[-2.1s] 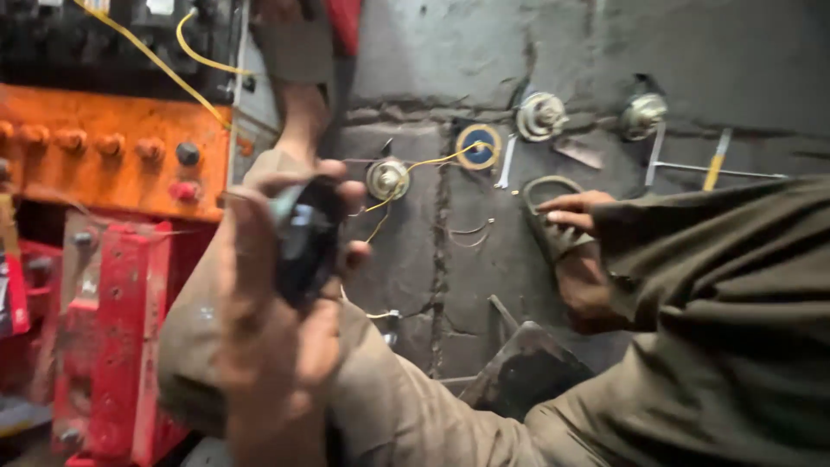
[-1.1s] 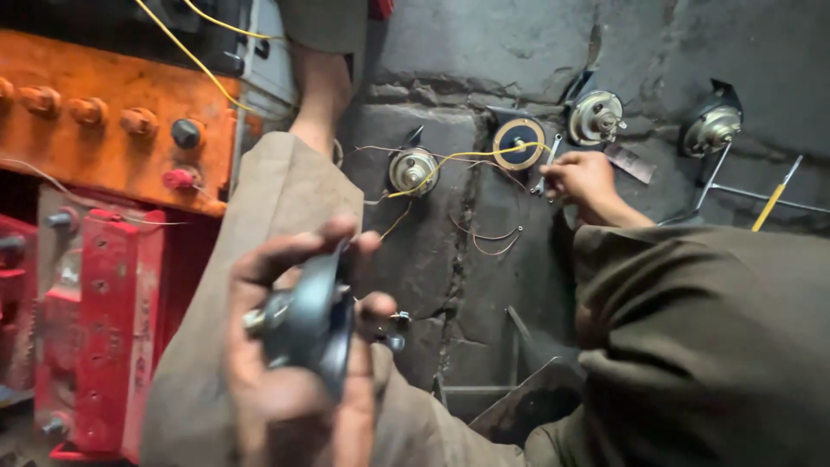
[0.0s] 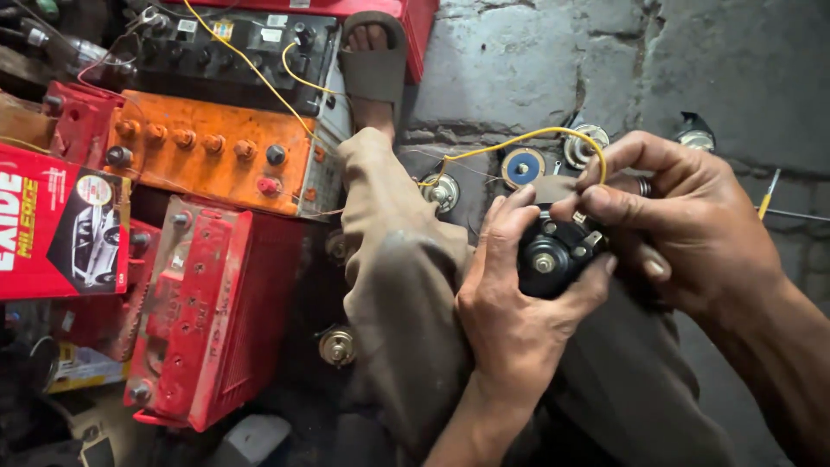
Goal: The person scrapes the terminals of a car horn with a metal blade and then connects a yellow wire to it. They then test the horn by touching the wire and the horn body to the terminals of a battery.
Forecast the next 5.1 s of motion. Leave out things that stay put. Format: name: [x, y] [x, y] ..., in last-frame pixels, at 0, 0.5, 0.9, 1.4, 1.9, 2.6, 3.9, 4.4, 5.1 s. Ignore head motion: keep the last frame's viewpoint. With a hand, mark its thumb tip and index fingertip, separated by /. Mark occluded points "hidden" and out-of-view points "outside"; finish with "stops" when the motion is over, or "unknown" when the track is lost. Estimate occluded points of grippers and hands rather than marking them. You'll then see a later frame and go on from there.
black round horn body: [555, 256] [556, 257] [553, 258] [555, 262] [555, 265] [367, 258] [534, 263] [546, 263] [539, 263]
yellow wire with connector: [538, 131] [533, 130] [527, 132] [527, 139] [518, 147] [344, 141] [494, 147] [504, 144] [497, 144]
thin copper wire: [467, 169] [467, 169] [467, 169] [467, 169] [467, 169] [453, 163] [525, 137] [578, 156] [575, 166]
left hand: [608, 261]/[532, 211] [607, 262]/[529, 213] [598, 258]/[525, 215] [604, 259]/[526, 220] [612, 266]/[531, 229] [340, 270]/[352, 203] [581, 265]/[507, 216] [589, 263]/[522, 221] [588, 262]/[518, 221]
right hand: [601, 192]/[597, 185] [585, 179]/[585, 179] [583, 178]/[590, 183] [584, 202]/[573, 200] [575, 220]/[585, 225] [534, 216]/[529, 206] [621, 232]/[607, 213] [632, 237]/[618, 219] [622, 231]/[610, 221]

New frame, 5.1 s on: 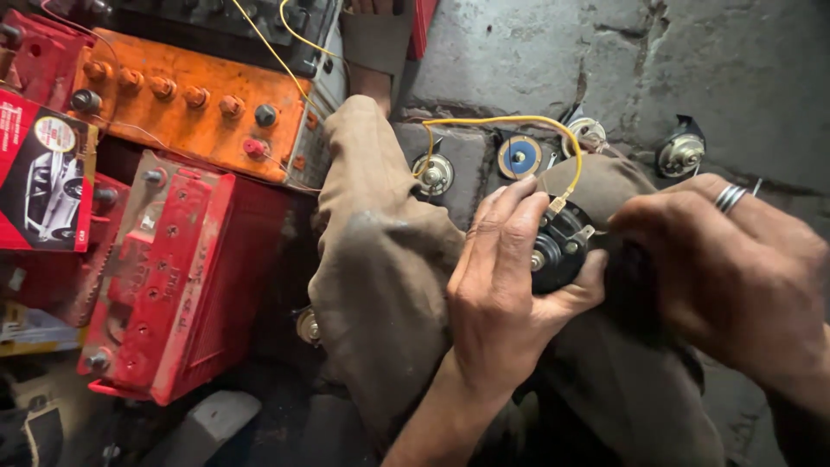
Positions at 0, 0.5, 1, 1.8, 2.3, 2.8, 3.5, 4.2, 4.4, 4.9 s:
black round horn body: [555, 246] [504, 304] [537, 317] [514, 325] [511, 315] [513, 313] [511, 323] [518, 319] stops
yellow wire with connector: [532, 118] [539, 161] [509, 172] [512, 187] [504, 188] stops
thin copper wire: [610, 149] [591, 135] [531, 126] [493, 151] [457, 165] [456, 160] [463, 165] [465, 164] [467, 162] [475, 161]
left hand: [604, 249]/[541, 202] [457, 267]/[484, 239] [580, 365]/[540, 282] [516, 336]/[511, 287] [520, 340]/[495, 274] [519, 338]/[497, 274] [522, 338]/[501, 271] [523, 337]/[502, 273] [521, 330]/[497, 273] [525, 329]/[500, 274]
right hand: [638, 223]/[630, 211] [624, 243]/[620, 238] [518, 228]/[512, 211] [582, 245]/[541, 232] [538, 291]/[505, 264] [535, 283]/[503, 267] [539, 309]/[501, 276] [548, 287]/[512, 254] [532, 274]/[506, 256] [540, 279]/[504, 264]

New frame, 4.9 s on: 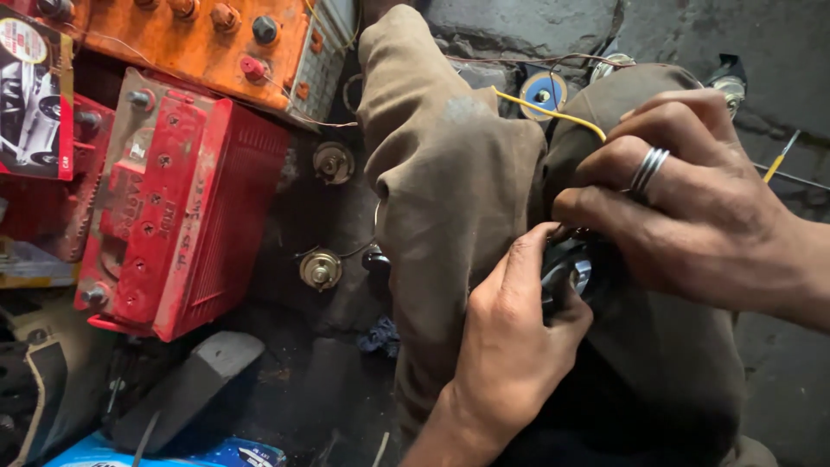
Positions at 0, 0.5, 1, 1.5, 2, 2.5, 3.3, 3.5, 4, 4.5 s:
thin copper wire: [584, 56] [583, 55] [581, 54] [580, 55] [581, 56] [584, 57] [582, 65] [569, 69] [562, 72] hidden
right hand: [598, 229]/[563, 208] [593, 231]/[562, 210] [590, 252]/[563, 229] [586, 222]/[553, 213] [598, 224]/[559, 204] [602, 240]/[561, 187] [607, 238]/[563, 181] [602, 232]/[556, 176] [586, 233]/[546, 192] [691, 139]/[678, 118]

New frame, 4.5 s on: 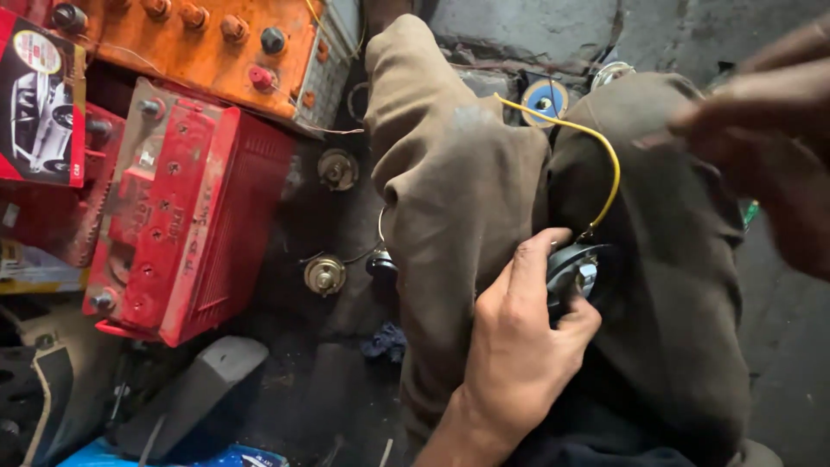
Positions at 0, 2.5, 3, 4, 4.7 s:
black round horn body: [575, 275] [480, 214] [752, 132] [825, 134] [789, 126]
black horn trumpet with diaphragm: [545, 102] [595, 89] outside outside outside
yellow wire with connector: [586, 130] [480, 59] outside [679, 10] [679, 9]
left hand: [581, 288]/[562, 228] [457, 226]/[514, 214] [635, 86]/[717, 52] [735, 112]/[746, 56] [788, 130]/[798, 45]
right hand: [701, 143]/[688, 122] [596, 76]/[595, 51] outside outside outside

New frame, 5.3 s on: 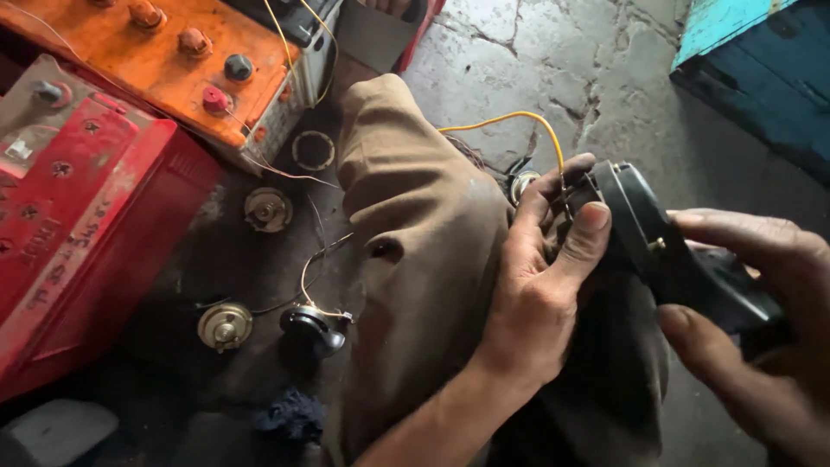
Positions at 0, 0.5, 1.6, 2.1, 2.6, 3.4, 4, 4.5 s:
black round horn body: [586, 214] [587, 214] [575, 219] [582, 217] [614, 223] [550, 268] [513, 240] [460, 229]
black horn trumpet with diaphragm: [674, 257] [660, 244] [648, 245] [663, 255] [685, 244] [592, 274] [478, 250] [489, 244]
yellow wire with connector: [524, 113] [521, 117] [515, 123] [518, 109] [526, 116] [450, 143] [466, 125] [445, 111]
left hand: [596, 209]/[595, 168] [586, 202]/[593, 168] [572, 209]/[580, 175] [591, 213]/[575, 170] [616, 239]/[587, 164] [484, 211]/[539, 201] [577, 261]/[522, 186] [481, 199]/[475, 172]
right hand: [662, 314]/[693, 223] [673, 292]/[665, 230] [650, 294]/[640, 241] [621, 295]/[688, 258] [653, 274]/[716, 256] [608, 277]/[583, 240] [552, 260]/[532, 248] [496, 245]/[482, 240]

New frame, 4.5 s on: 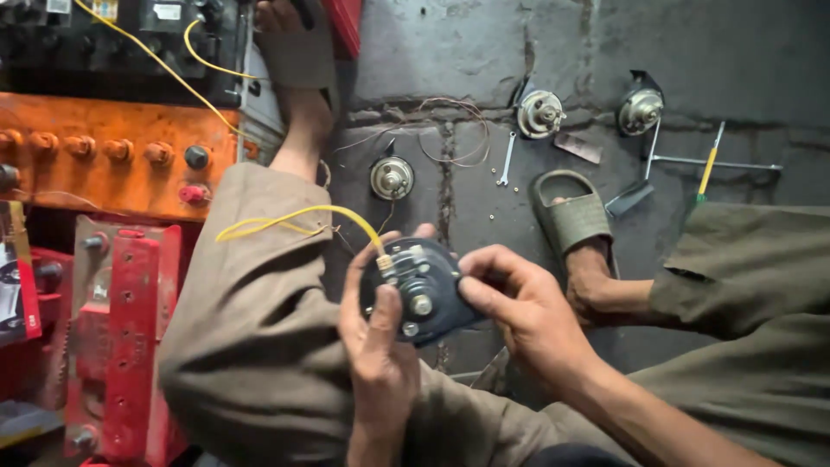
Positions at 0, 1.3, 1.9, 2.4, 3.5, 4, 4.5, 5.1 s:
black round horn body: [412, 293] [387, 262] [392, 273] [397, 272] [396, 269] [394, 270] [395, 271] [383, 266]
black horn trumpet with diaphragm: [451, 296] [420, 273] [427, 293] [431, 292] [434, 292] [433, 293] [434, 295] [421, 285]
yellow wire with connector: [318, 208] [288, 182] [294, 192] [303, 191] [301, 189] [299, 190] [302, 192] [286, 190]
thin copper wire: [447, 102] [386, 192] [405, 154] [401, 141] [397, 133] [391, 135] [390, 139] [392, 153]
left hand: [389, 284]/[395, 236] [352, 248]/[370, 216] [356, 258]/[374, 226] [365, 258]/[378, 226] [355, 253]/[374, 228] [356, 253]/[374, 228] [358, 255]/[374, 229] [343, 248]/[370, 223]
right hand: [478, 277]/[466, 271] [419, 145]/[405, 146] [419, 204]/[399, 194] [430, 192]/[405, 191] [430, 200]/[402, 202] [423, 204]/[399, 205] [427, 201]/[400, 202] [466, 79]/[453, 60]

